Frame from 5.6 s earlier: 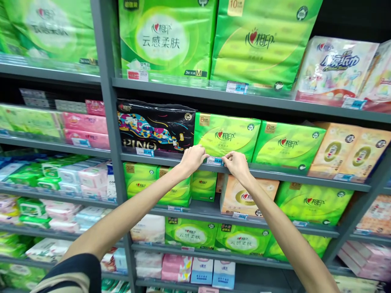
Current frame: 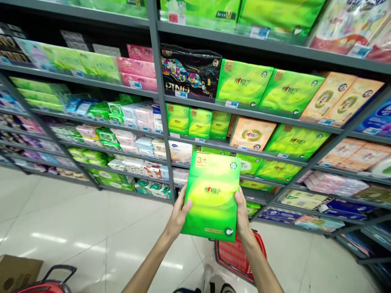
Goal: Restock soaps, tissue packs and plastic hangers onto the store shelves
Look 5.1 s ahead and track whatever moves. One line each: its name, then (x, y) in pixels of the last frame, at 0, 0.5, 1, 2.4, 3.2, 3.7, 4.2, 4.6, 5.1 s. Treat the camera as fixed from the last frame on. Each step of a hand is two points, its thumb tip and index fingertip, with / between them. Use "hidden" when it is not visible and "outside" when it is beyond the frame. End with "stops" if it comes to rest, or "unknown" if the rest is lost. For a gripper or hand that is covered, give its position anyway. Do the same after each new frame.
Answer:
small green tissue 3-pack: (212, 195) (204, 172) (209, 158) (224, 126) stops
right hand: (238, 193)/(235, 182) (197, 180)/(217, 160) (217, 157)/(225, 149) unknown

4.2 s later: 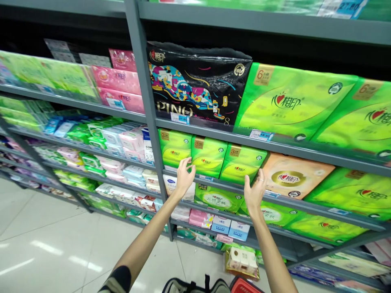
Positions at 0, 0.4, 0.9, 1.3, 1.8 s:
left hand: (194, 166)/(193, 160) (203, 174)/(200, 177) (173, 156)/(160, 148) (181, 156)/(165, 148) (183, 157)/(167, 149)
right hand: (248, 177)/(260, 169) (211, 179)/(214, 181) (243, 176)/(259, 171) (240, 173)/(261, 171) (242, 171)/(260, 171)

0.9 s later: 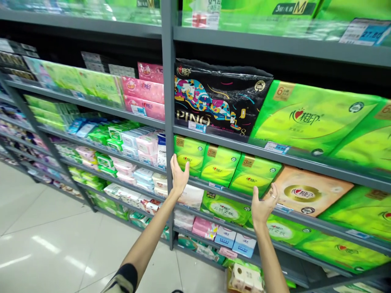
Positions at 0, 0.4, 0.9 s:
left hand: (187, 162)/(175, 153) (194, 162)/(179, 154) (197, 163)/(181, 154)

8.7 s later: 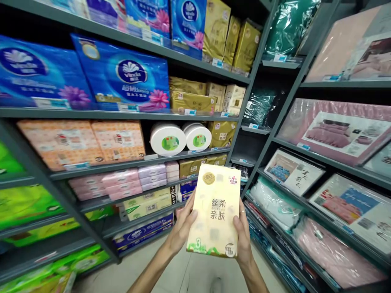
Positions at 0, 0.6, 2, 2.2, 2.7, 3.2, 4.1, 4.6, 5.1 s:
cream tissue pack: (215, 211) (233, 165) (227, 141) (229, 141) (243, 87) (231, 97) (225, 101) stops
left hand: (201, 206)/(202, 192) (233, 156)/(223, 154) (221, 138)/(218, 139) (229, 139)/(220, 136) (241, 99)/(237, 89) (231, 101)/(227, 94) (226, 95)/(226, 85) stops
right hand: (235, 216)/(237, 197) (246, 161)/(243, 158) (237, 137)/(235, 135) (238, 140)/(238, 136) (242, 102)/(252, 92) (236, 105)/(241, 95) (237, 98)/(236, 92) (231, 92)/(231, 88) (232, 93)/(232, 89)

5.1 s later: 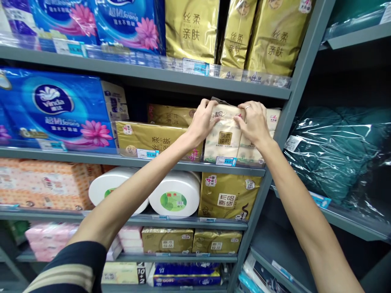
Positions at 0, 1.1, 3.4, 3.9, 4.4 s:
left hand: (221, 118)/(220, 105) (219, 155)/(217, 155) unknown
right hand: (234, 116)/(235, 108) (239, 156)/(238, 159) unknown

